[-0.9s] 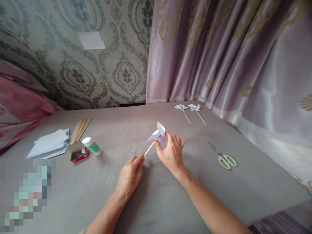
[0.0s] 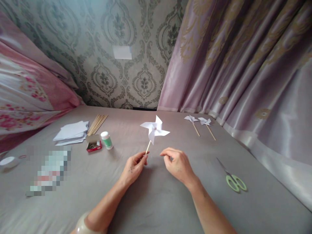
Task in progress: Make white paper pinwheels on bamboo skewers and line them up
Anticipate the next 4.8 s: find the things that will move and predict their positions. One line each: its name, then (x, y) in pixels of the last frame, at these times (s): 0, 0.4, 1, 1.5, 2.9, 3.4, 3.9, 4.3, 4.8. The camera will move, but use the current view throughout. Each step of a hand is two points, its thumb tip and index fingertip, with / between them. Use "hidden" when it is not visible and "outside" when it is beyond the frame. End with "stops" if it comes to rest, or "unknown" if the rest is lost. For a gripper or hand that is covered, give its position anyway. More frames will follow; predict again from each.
white paper pinwheel on bamboo skewer: (153, 133) (158, 137) (155, 132) (153, 132) (163, 125) (166, 126) stops
left hand: (148, 156)/(150, 153) (152, 159)/(154, 159) (150, 157)/(153, 157) (150, 157)/(153, 158) (173, 145)/(172, 146) (171, 147)/(170, 147) (170, 145)/(169, 145) stops
right hand: (170, 153)/(162, 154) (177, 124)/(163, 118) (178, 136)/(168, 139) (172, 137)/(165, 130) (171, 156)/(169, 156) (167, 157)/(165, 157) (169, 151)/(168, 155) (164, 157)/(163, 159) (170, 154)/(168, 155)

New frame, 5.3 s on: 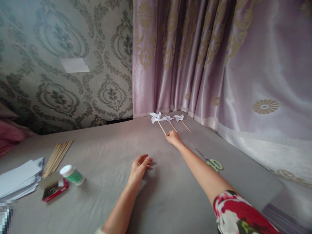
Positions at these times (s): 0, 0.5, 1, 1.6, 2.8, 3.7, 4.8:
left hand: (151, 156)/(149, 156) (151, 156)/(149, 155) (151, 156)/(149, 156) (150, 156)/(149, 156) (150, 156)/(149, 156) (149, 159)/(151, 159) (67, 188)/(72, 188)

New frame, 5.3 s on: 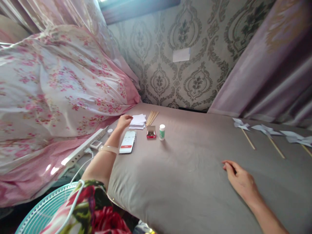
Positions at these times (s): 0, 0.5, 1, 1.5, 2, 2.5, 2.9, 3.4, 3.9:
square white paper sheet: (138, 120) (138, 120) (138, 120) (138, 120) (139, 118) (154, 112) (175, 102) (204, 142) (206, 148)
left hand: (132, 119)/(134, 119) (134, 124)/(137, 121) (132, 126)/(136, 123) (133, 125)/(136, 124) (135, 122)/(136, 123) unknown
right hand: (226, 165)/(222, 164) (226, 165)/(222, 163) (225, 164)/(222, 163) (225, 164)/(222, 163) (225, 164)/(221, 163) (225, 163)/(219, 161) (226, 161)/(219, 161) (226, 161)/(220, 161) (215, 165)/(212, 160)

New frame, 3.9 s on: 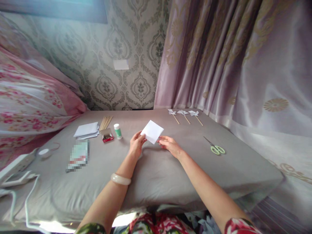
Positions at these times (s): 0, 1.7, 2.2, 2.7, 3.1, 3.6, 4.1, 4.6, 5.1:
square white paper sheet: (153, 132) (151, 129) (148, 123) (150, 122) (149, 123) (150, 121) (150, 120) (154, 119) (155, 119)
green-handled scissors: (214, 147) (214, 146) (214, 148) (191, 140) (169, 132) (163, 138) (165, 137) (163, 140) (163, 139)
left hand: (146, 134)/(142, 131) (154, 137)/(150, 136) (152, 130)/(148, 131) (153, 128)/(149, 130) (152, 129)/(149, 131) (152, 126)/(150, 129) (154, 126)/(151, 129) (157, 126)/(154, 128) (158, 126)/(156, 128)
right hand: (159, 141)/(158, 139) (220, 148)/(219, 149) (215, 151)/(224, 153) unknown

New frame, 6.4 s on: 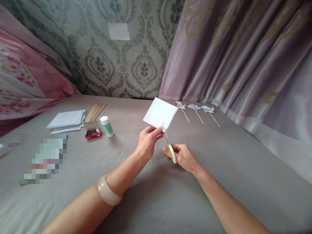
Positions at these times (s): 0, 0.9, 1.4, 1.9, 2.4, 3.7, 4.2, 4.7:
square white paper sheet: (160, 114) (160, 114) (165, 116) (165, 117) (164, 117) (165, 118) (165, 122) (171, 135)
green-handled scissors: (169, 144) (170, 144) (171, 143) (171, 143) (171, 143) (171, 145) (196, 127) (194, 128)
left hand: (165, 127)/(162, 130) (165, 127)/(162, 129) (168, 130)/(166, 132) (168, 130)/(166, 132) (168, 130)/(166, 133) (168, 129)/(165, 133) (161, 133)/(161, 131) (163, 134)/(163, 135)
right hand: (162, 150)/(170, 158) (161, 149)/(170, 157) (162, 148)/(170, 156) (163, 147)/(170, 156) (163, 147)/(169, 156) (162, 149)/(170, 158) (187, 128)/(183, 134) (183, 131)/(186, 138)

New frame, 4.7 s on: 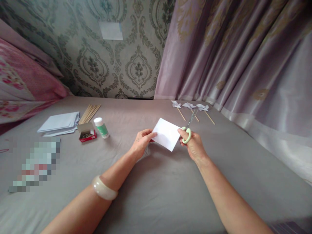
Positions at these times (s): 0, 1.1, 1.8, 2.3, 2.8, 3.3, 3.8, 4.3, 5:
square white paper sheet: (166, 135) (166, 124) (155, 113) (154, 114) (153, 114) (153, 114) (153, 114) (153, 114) (158, 115)
green-handled scissors: (188, 127) (189, 128) (165, 145) (165, 144) (165, 144) (165, 144) (165, 143) (165, 143) (167, 141)
left hand: (158, 134)/(158, 134) (164, 135)/(161, 137) (158, 126)/(155, 129) (158, 126)/(155, 129) (158, 126)/(155, 130) (158, 126)/(155, 130) (158, 126)/(155, 130) (159, 127)/(156, 130) (162, 129)/(160, 133)
right hand: (178, 130)/(181, 136) (178, 129)/(180, 136) (158, 149)/(165, 157) (158, 148)/(165, 156) (158, 148)/(165, 157) (158, 148)/(165, 156) (158, 147)/(165, 156) (158, 147)/(166, 156) (159, 145)/(166, 154)

